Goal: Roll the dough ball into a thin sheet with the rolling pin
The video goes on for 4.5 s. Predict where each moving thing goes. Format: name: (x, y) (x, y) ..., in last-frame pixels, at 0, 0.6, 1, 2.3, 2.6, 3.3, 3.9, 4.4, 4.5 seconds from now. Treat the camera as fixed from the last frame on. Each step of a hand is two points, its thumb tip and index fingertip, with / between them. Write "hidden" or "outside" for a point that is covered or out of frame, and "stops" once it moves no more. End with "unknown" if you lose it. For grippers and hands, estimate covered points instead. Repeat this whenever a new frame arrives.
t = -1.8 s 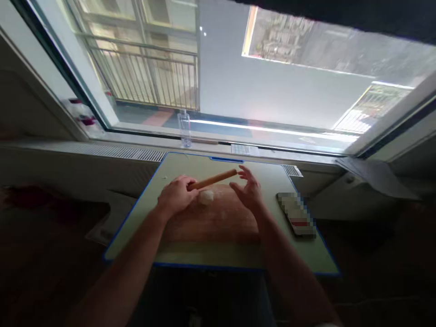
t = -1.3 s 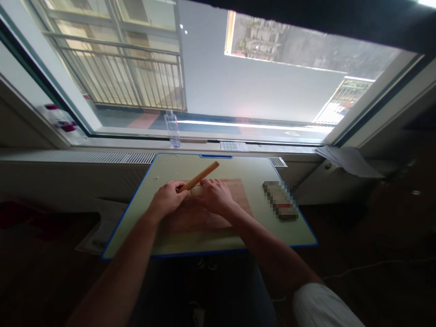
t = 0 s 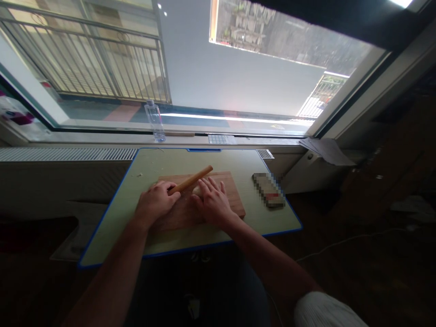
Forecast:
wooden rolling pin: (190, 181) (191, 179) (189, 179) (193, 177) (198, 186) (193, 187) (194, 188) (194, 196) (194, 199)
piece of white dough: (197, 192) hidden hidden (191, 192) (193, 194) (193, 194) (195, 196) (195, 202) (196, 203)
left hand: (177, 192)/(176, 187) (177, 191)/(176, 187) (178, 190)/(177, 186) (176, 189)/(178, 180) (185, 192)/(188, 183) (176, 176)/(174, 180) (179, 182)/(180, 182) (175, 187)/(176, 185) (174, 191)/(175, 187)
right hand: (193, 195)/(196, 181) (185, 193)/(198, 183) (186, 188)/(198, 185) (196, 189)/(195, 185) (207, 172)/(212, 172) unknown

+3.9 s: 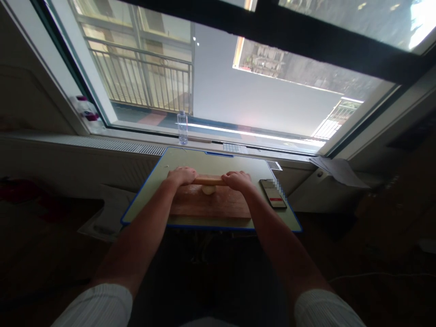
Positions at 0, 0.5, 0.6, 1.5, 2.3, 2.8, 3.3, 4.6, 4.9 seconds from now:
wooden rolling pin: (208, 182) (208, 188) (207, 190) (207, 180) (211, 184) (206, 182) (208, 188) (209, 186) (209, 190)
left hand: (197, 175)/(197, 177) (194, 178)/(194, 177) (193, 180)/(193, 179) (199, 169)/(198, 171) (204, 173)/(205, 172) (197, 174)/(196, 171) (200, 177)/(199, 174) (200, 176)/(199, 175) (199, 181)/(199, 178)
right hand: (225, 176)/(225, 179) (227, 182)/(228, 183) (227, 182)/(228, 183) (228, 178)/(225, 179) (226, 174)/(226, 170) (224, 174)/(225, 171) (227, 181)/(227, 184) (227, 180)/(227, 179) (228, 185)/(226, 184)

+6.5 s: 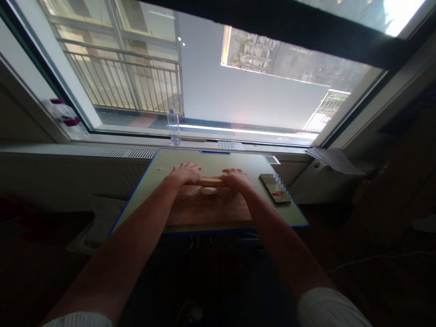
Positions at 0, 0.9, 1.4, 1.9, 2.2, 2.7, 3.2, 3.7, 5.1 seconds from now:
wooden rolling pin: (208, 182) (209, 190) (209, 193) (210, 196) (211, 195) (209, 188) stops
left hand: (201, 175)/(201, 169) (200, 178)/(200, 177) (199, 183)/(199, 179) (198, 186)/(199, 182) (199, 185)/(199, 180) (202, 177)/(202, 174) (203, 174)/(202, 170) (201, 174)/(201, 171) (201, 174)/(201, 173)
right hand: (224, 176)/(222, 171) (226, 180)/(225, 179) (226, 184)/(225, 183) (226, 189)/(224, 187) (227, 188)/(224, 186) (225, 180)/(223, 176) stops

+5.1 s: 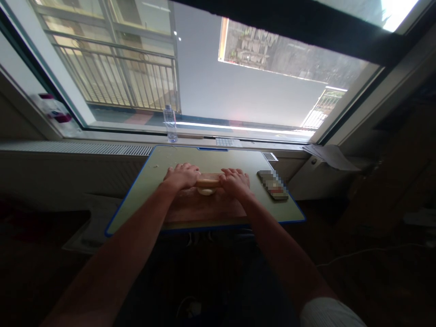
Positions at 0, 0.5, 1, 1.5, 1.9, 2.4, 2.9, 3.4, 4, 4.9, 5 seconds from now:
wooden rolling pin: (206, 183) (206, 179) (207, 177) (207, 180) (206, 182) (207, 187) (207, 190) (207, 195) (208, 191) (208, 179) (207, 178)
left hand: (199, 171)/(198, 170) (201, 169)/(199, 167) (200, 167)/(198, 164) (198, 168)/(197, 166) (198, 171)/(197, 168) (197, 175)/(197, 172) (196, 180)/(195, 175) (195, 187)/(195, 182) (198, 180)/(196, 176) (200, 169)/(198, 167) (200, 168)/(198, 166)
right hand: (222, 175)/(221, 171) (220, 171)/(222, 166) (218, 170)/(222, 165) (220, 173)/(222, 168) (221, 175)/(223, 169) (221, 179)/(223, 178) (220, 184)/(224, 181) (220, 191)/(225, 183) (221, 186)/(224, 181) (221, 173)/(223, 168) (221, 172)/(223, 166)

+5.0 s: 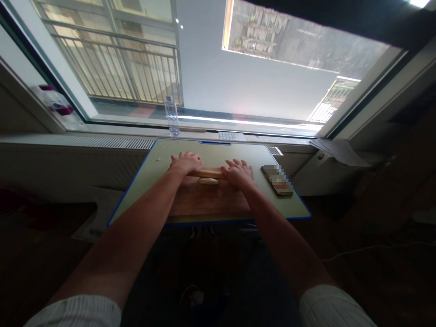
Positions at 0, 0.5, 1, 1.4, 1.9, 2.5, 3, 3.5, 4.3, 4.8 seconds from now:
wooden rolling pin: (210, 173) (211, 172) (211, 176) (211, 180) (211, 188) (227, 195) (250, 171) (237, 172) (220, 174) (207, 185)
piece of white dough: (208, 182) (209, 180) (209, 183) (209, 185) (209, 182) (209, 181) (203, 173) (207, 187) (205, 193) (208, 194)
left hand: (203, 162)/(200, 160) (202, 161)/(200, 160) (200, 164)/(200, 163) (199, 167)/(200, 165) (197, 176)/(198, 172) (209, 183)/(207, 179) (199, 178)/(204, 175) (206, 194)/(212, 189) (222, 210)/(221, 198) (198, 167)/(192, 164)
right hand: (224, 166)/(226, 160) (225, 164)/(225, 158) (227, 167)/(225, 163) (227, 172)/(226, 170) (227, 183)/(226, 177) (241, 204)/(243, 200) (262, 192)/(262, 190) (250, 192)/(250, 192) (232, 192)/(235, 191) (222, 188)/(225, 181)

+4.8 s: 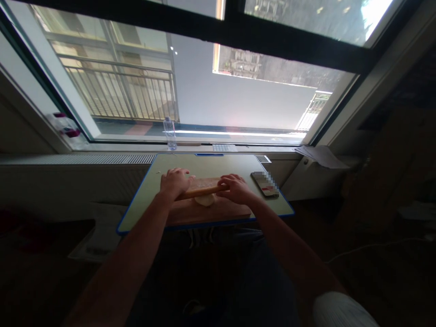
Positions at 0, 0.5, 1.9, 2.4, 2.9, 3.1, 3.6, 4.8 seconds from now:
wooden rolling pin: (204, 192) (204, 190) (204, 195) (204, 203) (205, 198) (205, 196) (205, 189) (203, 190)
left hand: (195, 176)/(190, 174) (193, 180)/(190, 180) (196, 185)/(195, 182) (192, 193)/(193, 187) (194, 189)/(194, 185) (194, 187)/(194, 184) (196, 179)/(195, 175) (198, 180)/(195, 175)
right hand: (217, 193)/(219, 188) (220, 182)/(220, 184) (216, 189)/(220, 189) (217, 197)/(222, 191) (217, 193)/(219, 190) (216, 191)/(218, 189) (216, 183)/(218, 179) (211, 181)/(219, 173)

